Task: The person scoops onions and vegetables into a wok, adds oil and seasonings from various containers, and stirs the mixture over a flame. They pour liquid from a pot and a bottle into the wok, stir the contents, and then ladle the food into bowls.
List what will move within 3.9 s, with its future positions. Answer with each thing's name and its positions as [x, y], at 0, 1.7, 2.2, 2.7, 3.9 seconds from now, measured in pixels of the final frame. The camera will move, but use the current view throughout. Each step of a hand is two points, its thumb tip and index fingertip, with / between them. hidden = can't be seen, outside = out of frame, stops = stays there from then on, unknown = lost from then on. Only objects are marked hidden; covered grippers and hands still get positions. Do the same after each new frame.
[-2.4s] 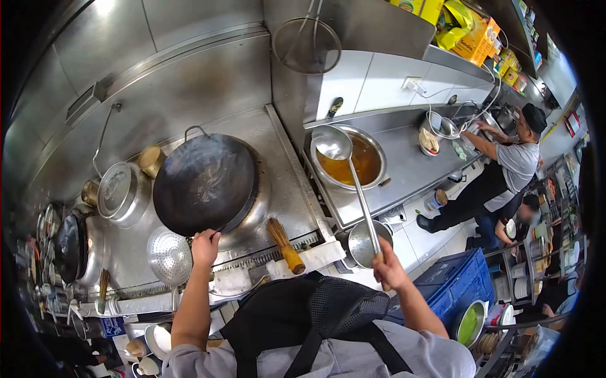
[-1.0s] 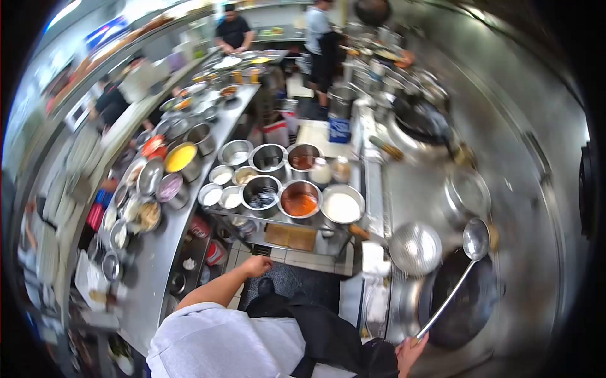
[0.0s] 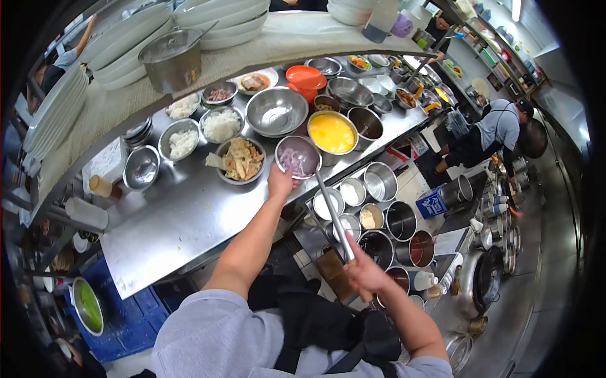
long-handled steel ladle: [327, 198] outside outside outside outside
shallow steel ingredient bowl: [240, 160] hidden [347, 289] [398, 362] outside
left hand: [290, 166]/[286, 165] [283, 209]/[283, 206] [337, 283]/[342, 282] [394, 347]/[397, 347] [400, 371]/[402, 372]
right hand: [349, 264]/[350, 230] outside outside stops

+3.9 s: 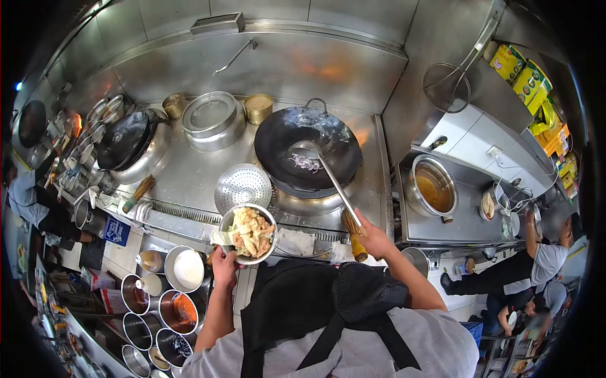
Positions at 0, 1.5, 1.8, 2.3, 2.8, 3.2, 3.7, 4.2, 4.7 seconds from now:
long-handled steel ladle: [328, 172] [323, 179] [338, 163] [341, 184] [361, 184] [343, 177] [301, 159] [203, 304] [197, 333]
shallow steel ingredient bowl: [248, 233] [241, 235] [235, 232] [263, 136] [292, 89] [282, 147] [197, 265] outside outside
left hand: [235, 250]/[235, 242] [229, 252]/[229, 249] [224, 246]/[224, 244] [258, 155]/[252, 155] [277, 100]/[279, 95] [261, 159]/[260, 156] [197, 289]/[192, 285] outside outside
right hand: [362, 235]/[359, 204] [360, 232]/[354, 204] [352, 214]/[353, 189] [367, 252]/[368, 223] [371, 275]/[381, 248] [365, 253]/[369, 237] [350, 213]/[343, 201] [269, 306]/[240, 290] [243, 340]/[222, 322]

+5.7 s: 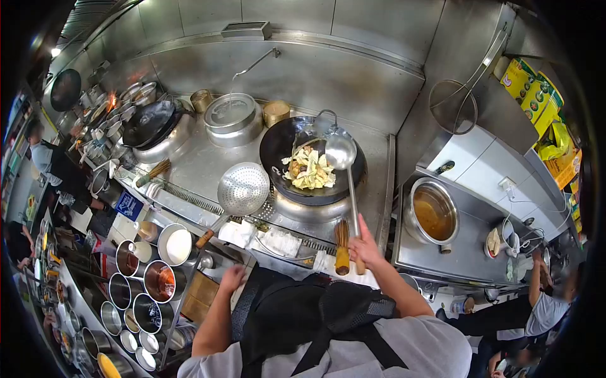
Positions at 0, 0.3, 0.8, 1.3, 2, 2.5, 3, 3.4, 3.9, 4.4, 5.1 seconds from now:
long-handled steel ladle: [351, 186] [341, 191] [321, 185] [316, 189] [356, 217] [392, 330] [389, 316] [401, 330] [381, 269] [346, 172] [385, 244]
left hand: [244, 268]/[245, 271] [304, 185]/[304, 182] [311, 197]/[303, 202] [305, 194]/[295, 199] [309, 191]/[302, 193] [312, 194]/[305, 196] [309, 192]/[304, 192] [310, 191]/[305, 193] [310, 194]/[303, 196] stops
right hand: [348, 240]/[358, 213] [381, 252]/[376, 222] [373, 237]/[356, 208] [368, 241]/[352, 210] [338, 290]/[359, 267] [365, 345]/[382, 343] [381, 325]/[386, 322] [390, 351]/[395, 343] [385, 320]/[387, 303] [338, 216]/[352, 198] [356, 315]/[377, 295]

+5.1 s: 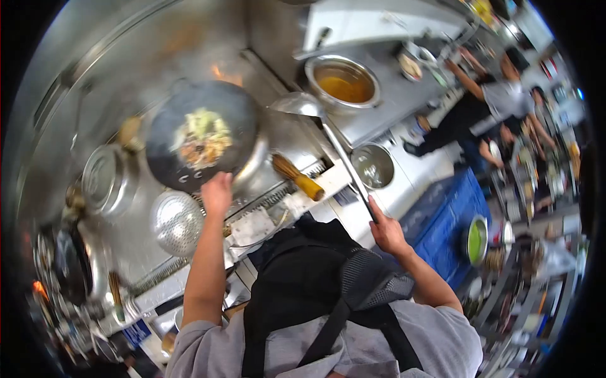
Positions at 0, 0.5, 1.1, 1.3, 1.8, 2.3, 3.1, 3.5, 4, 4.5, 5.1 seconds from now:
long-handled steel ladle: [336, 146] [396, 187] [395, 191] [409, 196] [379, 175] [239, 146] [184, 167] [165, 299] [183, 377] outside outside
large black wok: [202, 137] [204, 135] [202, 136] [205, 136] [187, 142] stops
left hand: [229, 171]/[225, 180] [231, 165]/[228, 174] [231, 177]/[226, 167] [236, 176]/[230, 168] [351, 302]/[367, 292] [311, 323]/[314, 317] [320, 364]/[304, 357] outside outside outside outside
right hand: [374, 223]/[373, 193] [397, 224]/[401, 205] [405, 208]/[400, 201] [424, 218]/[417, 209] [428, 219]/[411, 201] [298, 188]/[282, 162] [243, 182]/[228, 175] [226, 285]/[212, 282] [232, 359]/[219, 354] [223, 367]/[214, 364] [223, 369]/[215, 365]

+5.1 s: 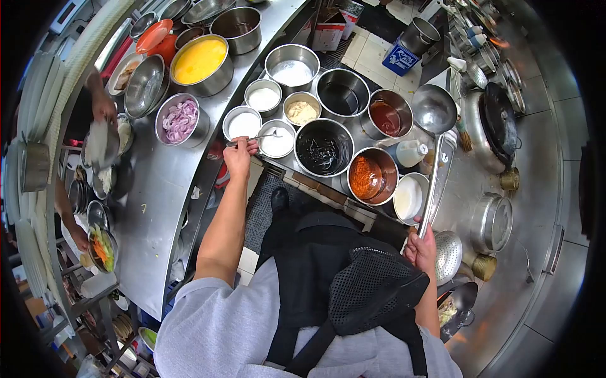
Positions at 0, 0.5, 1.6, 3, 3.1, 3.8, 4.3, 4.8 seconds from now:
long-handled steel ladle: [437, 165] [391, 164] [383, 170] [387, 157] [393, 157] [388, 156] [383, 160] [378, 165]
small metal seasoning spoon: [258, 138] [247, 145] [261, 92] [289, 103] [287, 103] [272, 100] [281, 98] [292, 97]
left hand: [243, 135]/[248, 134] [229, 142]/[235, 143] [257, 84]/[257, 86] [280, 93]/[284, 98] [274, 94]/[280, 98] [257, 93]/[262, 95] unknown
right hand: [414, 231]/[417, 217] [405, 250]/[407, 222] [397, 258]/[402, 225] [403, 240]/[407, 205] [406, 240]/[411, 207] [404, 239]/[409, 203] [399, 239]/[404, 202] [400, 239]/[398, 202]

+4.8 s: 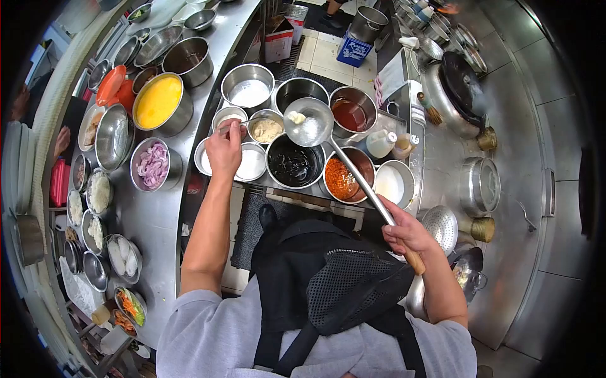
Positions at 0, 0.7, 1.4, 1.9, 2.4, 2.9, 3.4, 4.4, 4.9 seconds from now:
long-handled steel ladle: [348, 165] [334, 182] [337, 187] [431, 250] [461, 326] [457, 317] [456, 316] [477, 309] [436, 178]
large black wok: [466, 274] [466, 274] [466, 274] [466, 274] [466, 274] [459, 291] stops
small metal seasoning spoon: [251, 121] [240, 177] stops
left hand: [235, 119]/[239, 120] [239, 198]/[238, 196] [245, 203]/[246, 199] [281, 214]/[281, 210] [368, 251]/[367, 246] [452, 315]/[453, 312] [444, 311]/[441, 308] [441, 306]/[454, 305] [275, 234]/[277, 225]
right hand: [387, 231]/[377, 196] [382, 236]/[370, 201] [375, 263]/[371, 225] [428, 315]/[426, 284] [440, 338]/[453, 333] [433, 331]/[446, 326] [431, 327]/[446, 323] [428, 339]/[446, 334] [427, 267]/[436, 231]

